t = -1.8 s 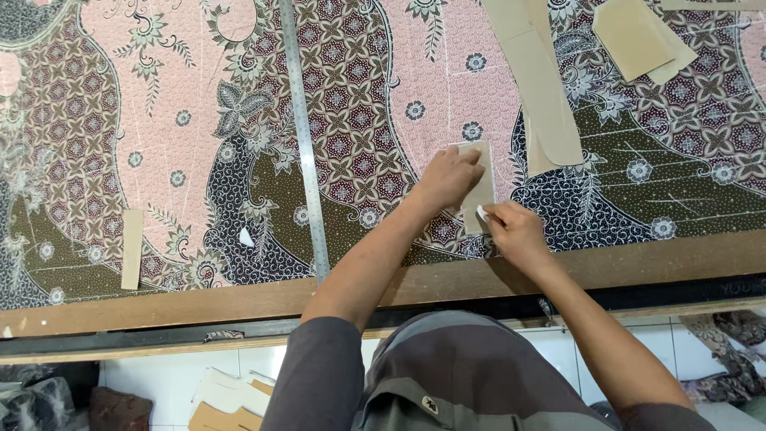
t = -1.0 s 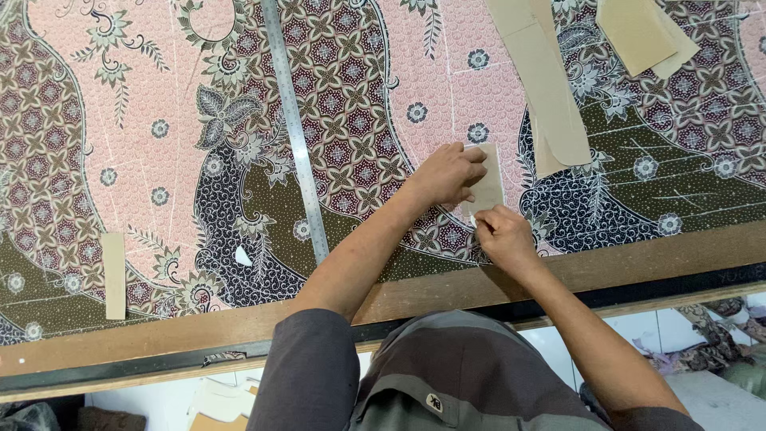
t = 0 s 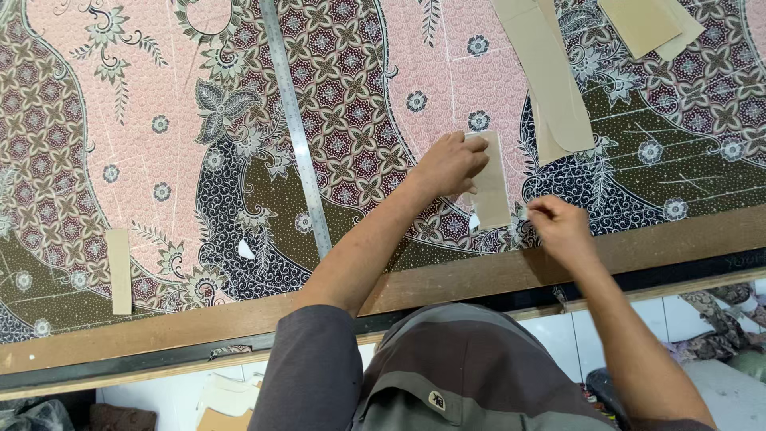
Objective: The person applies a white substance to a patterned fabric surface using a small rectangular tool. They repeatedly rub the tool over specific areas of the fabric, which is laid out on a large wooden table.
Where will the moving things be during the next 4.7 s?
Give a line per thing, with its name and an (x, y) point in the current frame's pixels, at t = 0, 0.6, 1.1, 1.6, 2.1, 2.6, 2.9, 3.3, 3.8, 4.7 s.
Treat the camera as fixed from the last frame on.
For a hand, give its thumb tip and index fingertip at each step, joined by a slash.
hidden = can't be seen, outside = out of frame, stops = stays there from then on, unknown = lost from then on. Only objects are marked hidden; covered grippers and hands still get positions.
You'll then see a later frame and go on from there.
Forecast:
triangular white chalk piece: (524, 213) (578, 226) stops
small white chalk fragment: (474, 221) (475, 228) (479, 213) (481, 227) (492, 231) (480, 224) (488, 222) (500, 220) (475, 214) (505, 157)
left hand: (471, 195)/(477, 169) (472, 199)/(477, 176) (472, 200)/(478, 177) (474, 202)/(483, 175) (479, 187)/(479, 183) (474, 218)/(482, 173) (475, 222)/(482, 175) (476, 188)/(482, 183) (473, 192)/(481, 183) (480, 206)/(482, 186)
right hand: (529, 215)/(528, 209) (473, 234)/(478, 225) (482, 216)/(484, 210) (483, 233)/(483, 234) (504, 235)/(497, 230) (493, 232)/(482, 228) (544, 229)/(534, 226) (512, 221)/(507, 215) (480, 216)/(479, 215) (511, 155)/(511, 155)

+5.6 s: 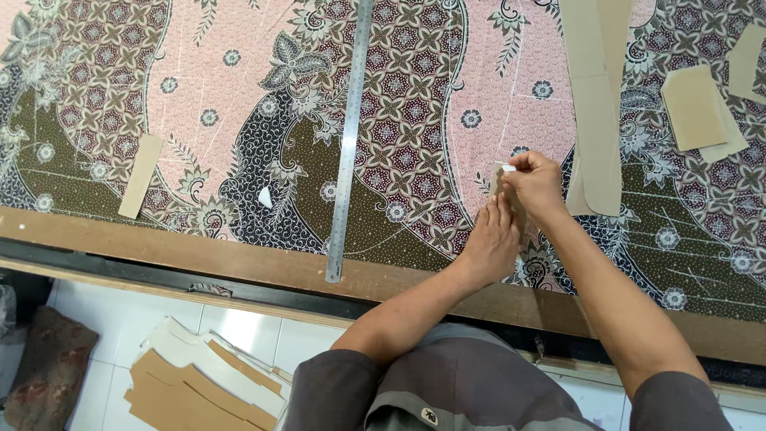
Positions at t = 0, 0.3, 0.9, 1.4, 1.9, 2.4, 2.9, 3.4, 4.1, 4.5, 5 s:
notched tan cardboard template: (512, 201) (513, 202) (508, 200) (511, 200) (511, 223) (508, 228) (505, 233) (521, 212) (517, 211) (478, 181) (381, 243)
small white chalk fragment: (507, 168) (502, 165) (499, 169) (506, 159) (510, 187) (513, 188) (508, 184) (496, 226) (531, 291) stops
left hand: (513, 245)/(507, 208) (513, 243)/(506, 207) (510, 249)/(505, 212) (511, 249)/(503, 220) (498, 234)/(501, 231) (508, 175)/(517, 175) (510, 182)/(523, 178) (514, 181)/(524, 180) (513, 192)/(513, 156) (480, 154)/(476, 142) (381, 209)/(381, 198)
right hand: (506, 172)/(508, 166) (501, 167)/(503, 167) (499, 168)/(503, 168) (510, 159)/(511, 159) (513, 186)/(514, 184) (516, 188)/(518, 185) (512, 185)/(511, 183) (501, 228)/(499, 228) (536, 295)/(536, 291) stops

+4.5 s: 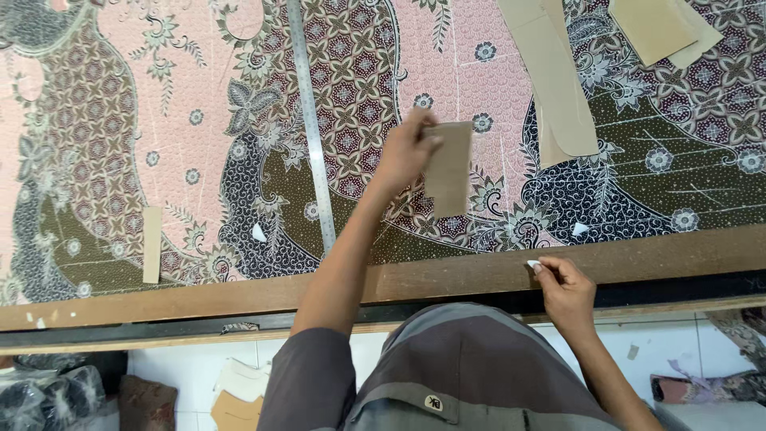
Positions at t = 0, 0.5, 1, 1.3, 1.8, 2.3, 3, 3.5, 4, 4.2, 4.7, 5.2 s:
notched tan cardboard template: (449, 168) (377, 252) (372, 256) (371, 261) (350, 248) (308, 218) stops
narrow tan cardboard strip: (152, 244) (152, 244) (152, 244) (152, 244) (152, 244) (152, 244) (170, 222) (224, 212) (377, 257) (385, 262) (411, 257) (423, 245)
small white chalk fragment: (533, 263) (529, 265) (524, 272) (528, 277) (517, 265) (474, 271) (462, 288) (465, 290) (468, 270) (460, 274) (460, 270) hidden
left hand: (437, 141)/(430, 131) (363, 218)/(361, 208) (350, 227)/(346, 213) (349, 227)/(344, 215) (321, 219)/(316, 208) (244, 192)/(230, 178) (192, 232)/(175, 239) (241, 221)/(239, 219) (398, 250)/(394, 246) (410, 251)/(405, 248) (421, 255)/(417, 254) (426, 246)/(418, 244)
right hand: (539, 268)/(539, 261) (535, 268)/(533, 264) (530, 271)/(531, 270) (536, 274)/(534, 270) (516, 261)/(514, 253) (473, 271)/(473, 261) (463, 287)/(462, 281) (472, 287)/(470, 285) (471, 270)/(471, 275) (461, 274)/(458, 276) (460, 271)/(457, 272) (447, 264)/(450, 266)

